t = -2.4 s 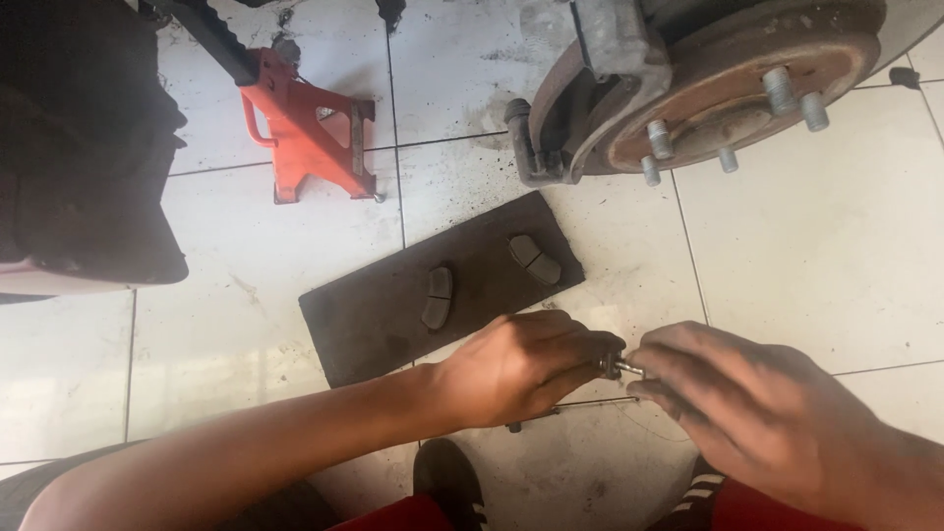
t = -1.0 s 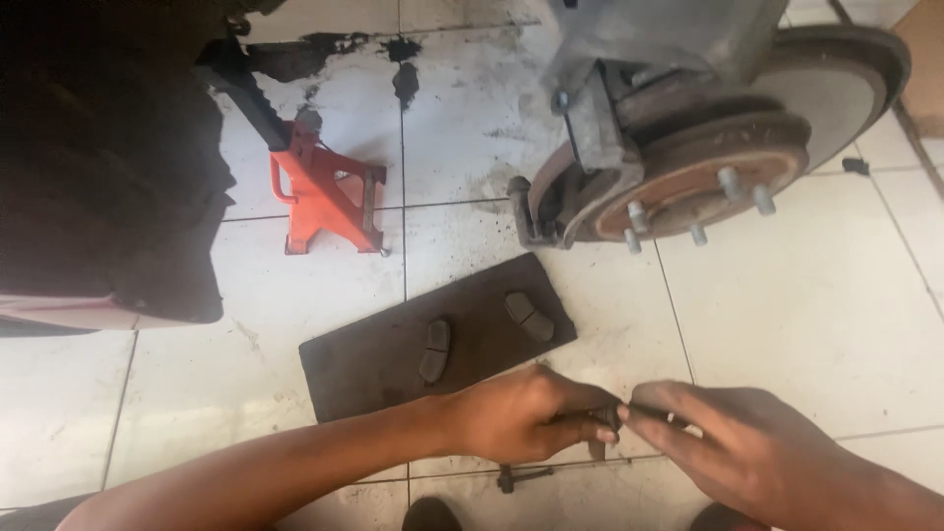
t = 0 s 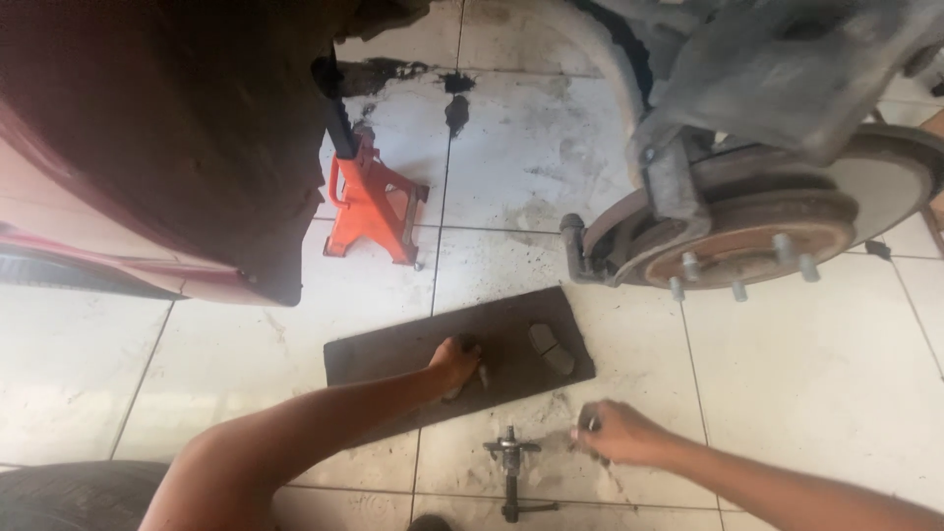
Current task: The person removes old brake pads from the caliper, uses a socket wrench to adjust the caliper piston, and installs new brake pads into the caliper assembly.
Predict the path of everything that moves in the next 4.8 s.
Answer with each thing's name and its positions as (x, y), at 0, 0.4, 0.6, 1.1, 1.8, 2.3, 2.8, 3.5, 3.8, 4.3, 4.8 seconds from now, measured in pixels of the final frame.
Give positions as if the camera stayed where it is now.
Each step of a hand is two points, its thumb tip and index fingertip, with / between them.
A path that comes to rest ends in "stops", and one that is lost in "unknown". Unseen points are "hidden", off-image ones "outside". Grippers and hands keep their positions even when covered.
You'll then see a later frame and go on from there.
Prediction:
slim metal pin: (484, 375) (515, 378) (522, 377) (547, 381) (534, 380) (518, 382) stops
small dark metal clip: (592, 425) (576, 413) (557, 408) hidden hidden hidden hidden hidden hidden hidden hidden
left hand: (479, 346)/(478, 345) (510, 353)/(503, 351) (517, 353)/(509, 350) (539, 352)/(529, 352) (526, 355)/(505, 322) (533, 289)/(534, 264) (552, 214)/(543, 198) (659, 291)/(591, 221) (635, 260)/(593, 211) (615, 229)/(585, 220) (624, 227)/(598, 217)
right hand: (573, 435)/(584, 444) (562, 419)/(574, 423) (543, 410)/(553, 420) (554, 379)/(579, 367) (587, 451)/(588, 431) (708, 379)/(680, 345) outside outside outside outside (757, 139)/(736, 148)

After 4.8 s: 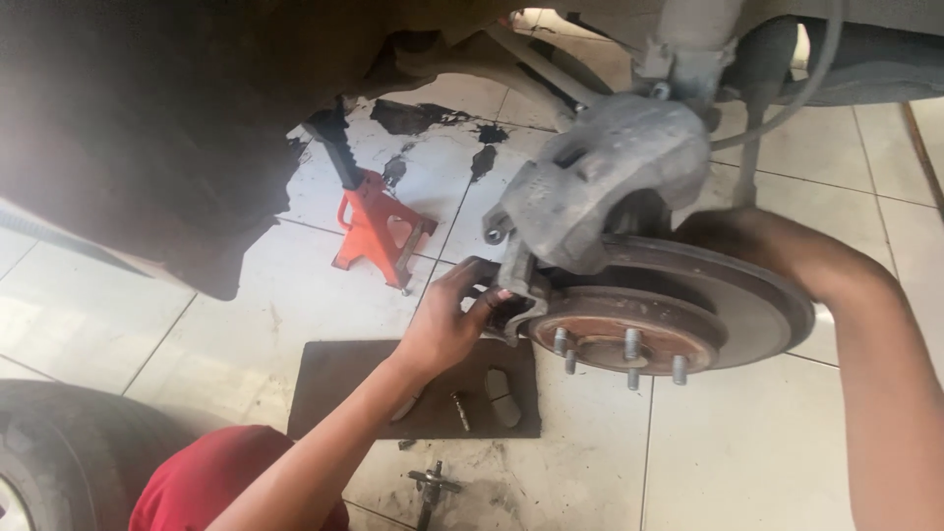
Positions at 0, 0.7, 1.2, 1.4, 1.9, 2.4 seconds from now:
right hand: (701, 235)/(687, 238) (706, 225)/(709, 239) (697, 219)/(695, 240) (697, 220)/(695, 245) (696, 219)/(694, 246) (723, 224)/(711, 228)

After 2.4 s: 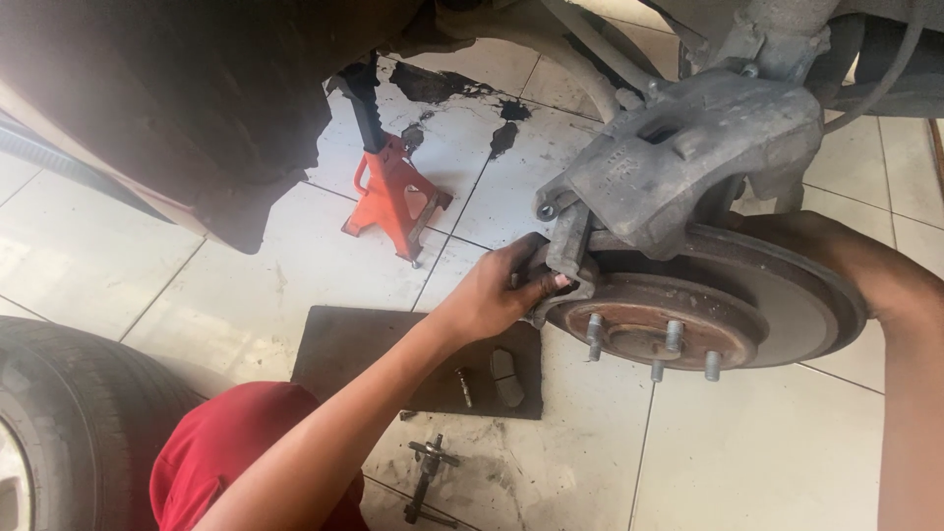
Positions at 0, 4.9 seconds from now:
left hand: (566, 282)/(546, 263) (459, 302)/(467, 297)

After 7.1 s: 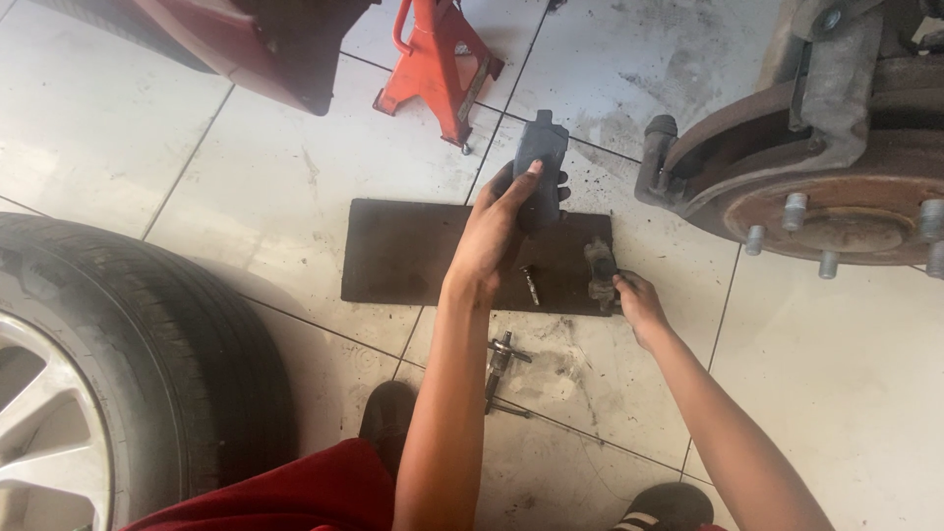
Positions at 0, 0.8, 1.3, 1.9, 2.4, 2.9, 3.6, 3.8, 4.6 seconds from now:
dark grey brake pad: (540, 168) (548, 177) (552, 181) (560, 180) (643, 166) (649, 164) (600, 178) (625, 205) (645, 171)
dark grey brake pad: (600, 273) (600, 272) (602, 274) (602, 274) (605, 276) (610, 282) (609, 280) (615, 291) (619, 282)
left hand: (536, 165)/(551, 161) (532, 160)/(559, 168) (526, 158)/(560, 170) (539, 161)/(567, 170) (635, 184)/(632, 161) (647, 167)/(651, 137) (604, 169)/(594, 157) (605, 181)/(598, 160) (608, 184)/(604, 173)
right hand: (615, 276)/(614, 276) (602, 278)/(601, 281) (598, 279)/(604, 283) (599, 280)/(603, 283) (599, 279)/(598, 282) (593, 282)/(594, 286) (593, 287)/(599, 289) stops

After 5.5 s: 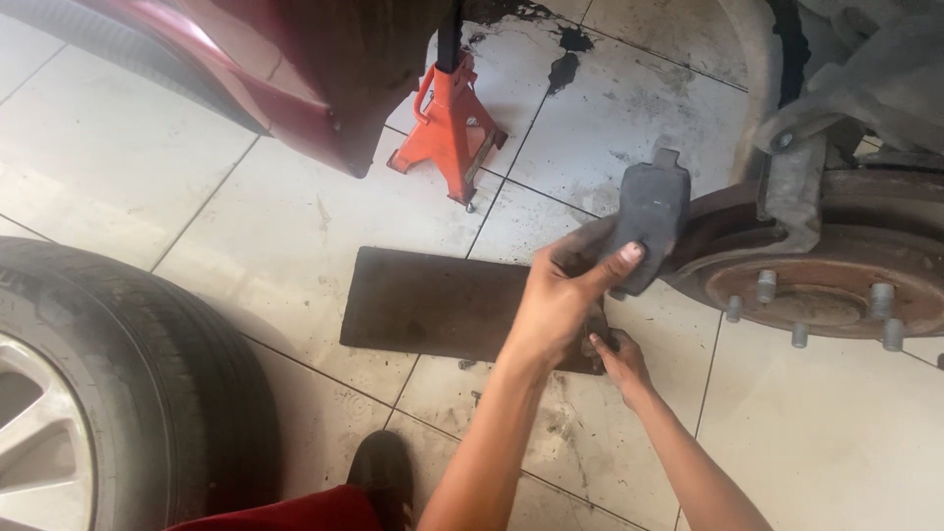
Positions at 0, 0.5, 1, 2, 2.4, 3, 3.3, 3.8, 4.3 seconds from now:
dark grey brake pad: (651, 218) (656, 228) (705, 235) (650, 231) (675, 248) (607, 249) (600, 240) (601, 239) (658, 286)
left hand: (634, 253)/(626, 225) (643, 256)/(633, 223) (674, 258)/(664, 224) (637, 257)/(626, 225) (661, 271)/(651, 231) (582, 248)/(641, 242) (583, 251)/(579, 226) (590, 241)/(568, 216) (632, 314)/(615, 203)

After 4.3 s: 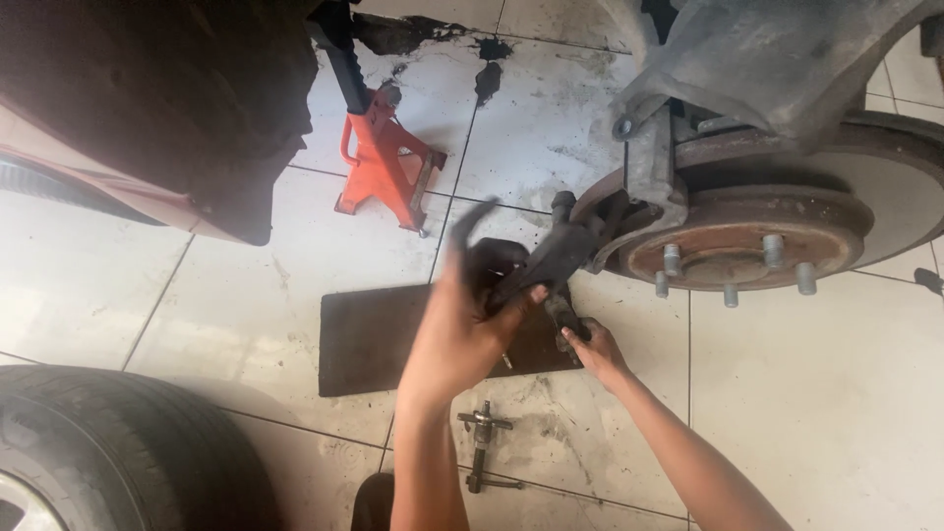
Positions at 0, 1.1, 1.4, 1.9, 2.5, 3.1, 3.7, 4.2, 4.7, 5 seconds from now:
dark grey brake pad: (549, 265) (525, 271) (542, 265) (588, 229) (602, 220) (607, 220) (611, 220) (605, 220) (591, 231) (598, 227)
left hand: (533, 297)/(490, 201) (507, 248)/(508, 228) (538, 250)/(516, 204) (586, 240)/(584, 211) (597, 229)/(587, 192) (595, 227)/(589, 204) (598, 239)/(589, 203) (581, 236)/(574, 206) (571, 242)/(566, 207) (577, 239)/(575, 204)

